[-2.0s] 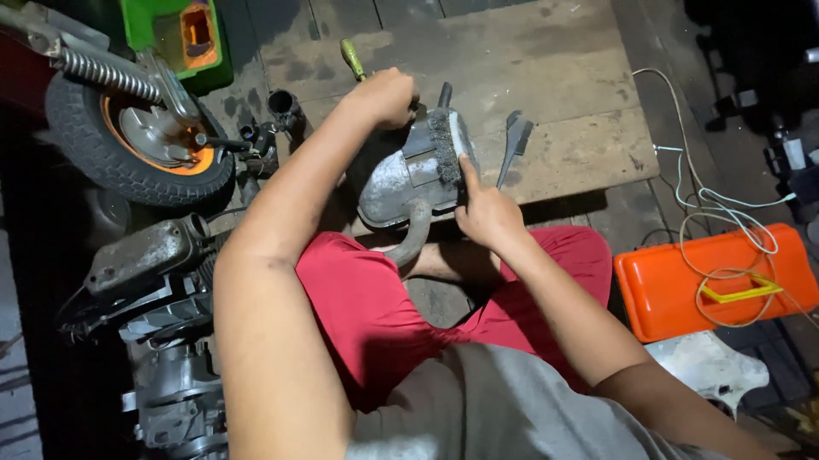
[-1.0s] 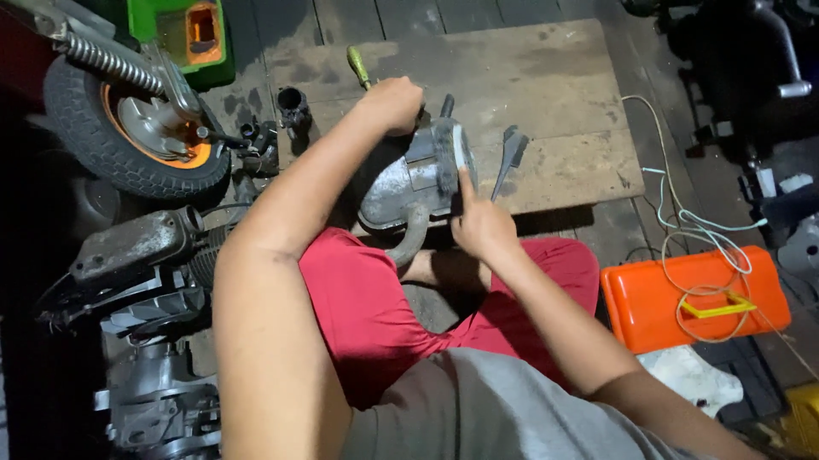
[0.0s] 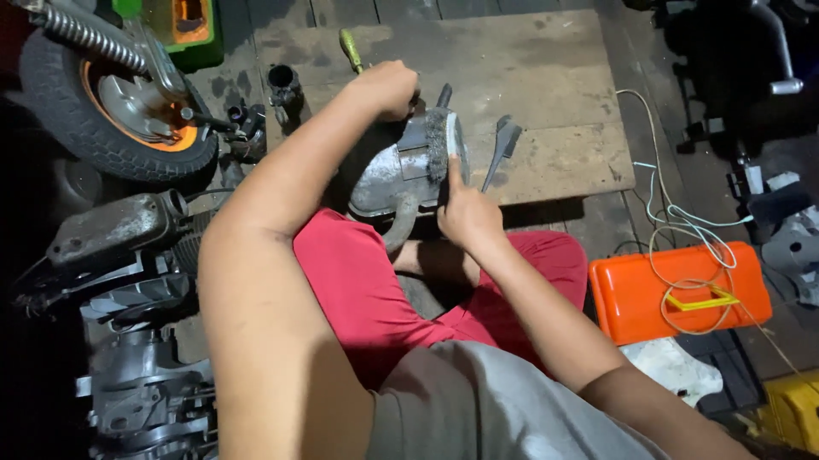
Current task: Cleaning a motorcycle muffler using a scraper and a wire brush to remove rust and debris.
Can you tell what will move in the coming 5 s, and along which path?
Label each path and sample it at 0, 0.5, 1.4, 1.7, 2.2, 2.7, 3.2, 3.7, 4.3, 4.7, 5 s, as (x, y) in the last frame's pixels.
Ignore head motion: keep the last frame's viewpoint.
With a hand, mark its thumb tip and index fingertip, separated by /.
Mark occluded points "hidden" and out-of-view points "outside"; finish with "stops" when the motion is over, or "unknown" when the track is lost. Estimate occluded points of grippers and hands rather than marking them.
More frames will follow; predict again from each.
right hand: (452, 208)/(462, 154) (455, 200)/(461, 147) (456, 206)/(464, 151) (456, 190)/(463, 138) (459, 202)/(465, 146) (464, 201)/(466, 149) (451, 199)/(464, 146) (451, 188)/(463, 139) (458, 209)/(470, 158) (454, 200)/(466, 152) (456, 213)/(468, 161)

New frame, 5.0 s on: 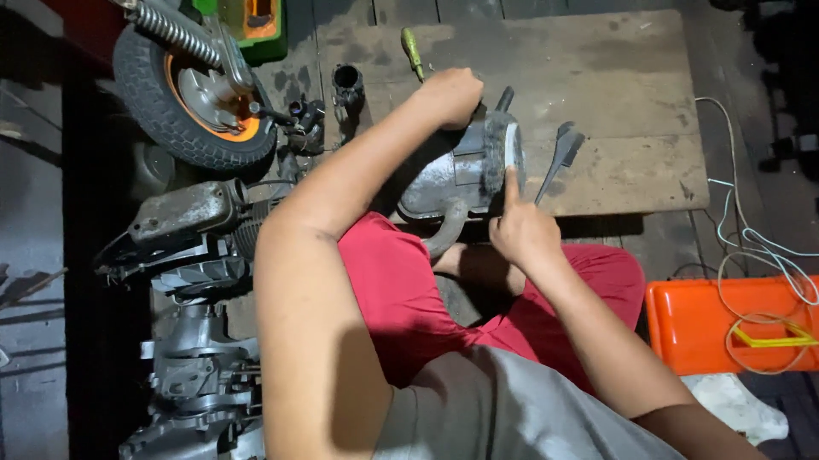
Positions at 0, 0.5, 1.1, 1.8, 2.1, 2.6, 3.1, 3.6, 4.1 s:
white-handled wire brush: (507, 169) (506, 152) (503, 173) (508, 171) (513, 164) (510, 160) (510, 158) (510, 173) (510, 155)
right hand: (504, 219)/(521, 166) (505, 201)/(520, 150) (498, 226)/(517, 173) (504, 224)/(522, 167) (510, 225)/(525, 162) (513, 213)/(522, 157) (511, 213)/(524, 155) (508, 229)/(524, 171) (511, 208)/(521, 153)

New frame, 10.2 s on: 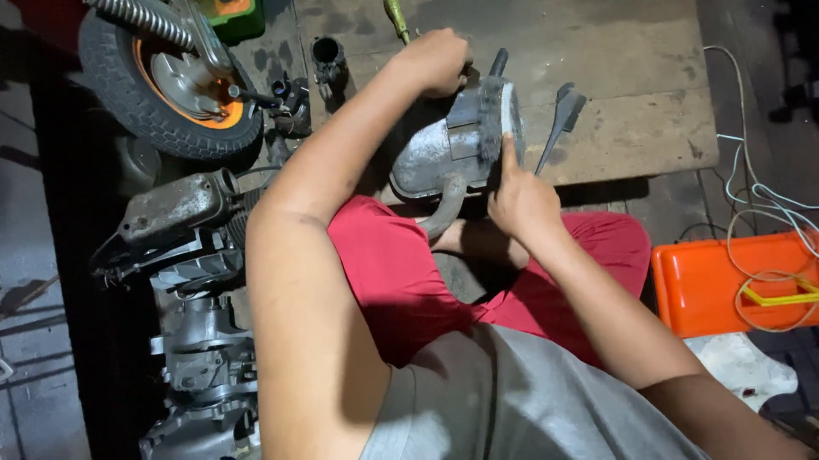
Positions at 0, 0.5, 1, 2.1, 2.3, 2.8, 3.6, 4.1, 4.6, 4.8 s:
white-handled wire brush: (503, 133) (503, 145) (504, 145) (504, 131) (503, 132) (504, 147) (504, 139) (505, 144) (506, 149) (504, 130)
right hand: (504, 193)/(517, 134) (503, 205)/(520, 145) (504, 206)/(520, 146) (504, 192)/(518, 131) (505, 194)/(519, 132) (505, 209)/(519, 147) (503, 201)/(519, 140) (503, 205)/(519, 146) (506, 210)/(520, 151) (506, 189)/(519, 130)

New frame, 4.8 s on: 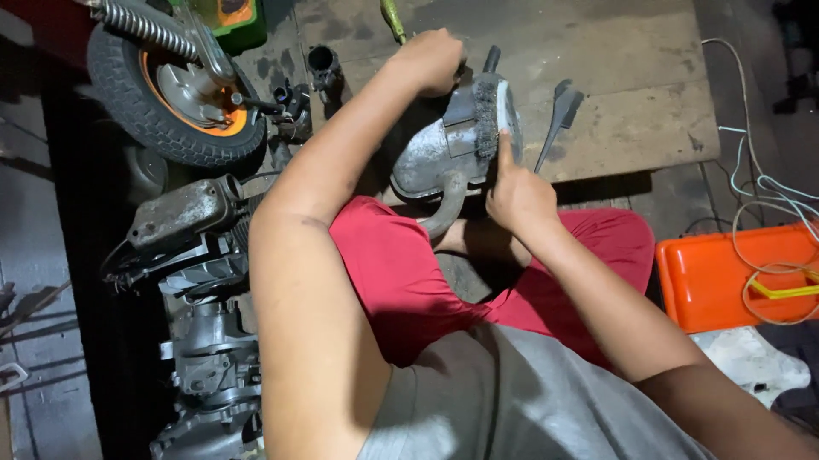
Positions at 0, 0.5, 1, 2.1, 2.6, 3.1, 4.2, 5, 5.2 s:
white-handled wire brush: (499, 130) (498, 117) (499, 123) (501, 127) (499, 129) (500, 128) (501, 146) (499, 124) (501, 149)
right hand: (503, 189)/(514, 130) (502, 177)/(511, 114) (503, 181)/(514, 122) (502, 184)/(517, 127) (503, 187)/(513, 127) (502, 186)/(514, 127) (505, 206)/(516, 147) (502, 182)/(514, 123) (504, 208)/(516, 149)

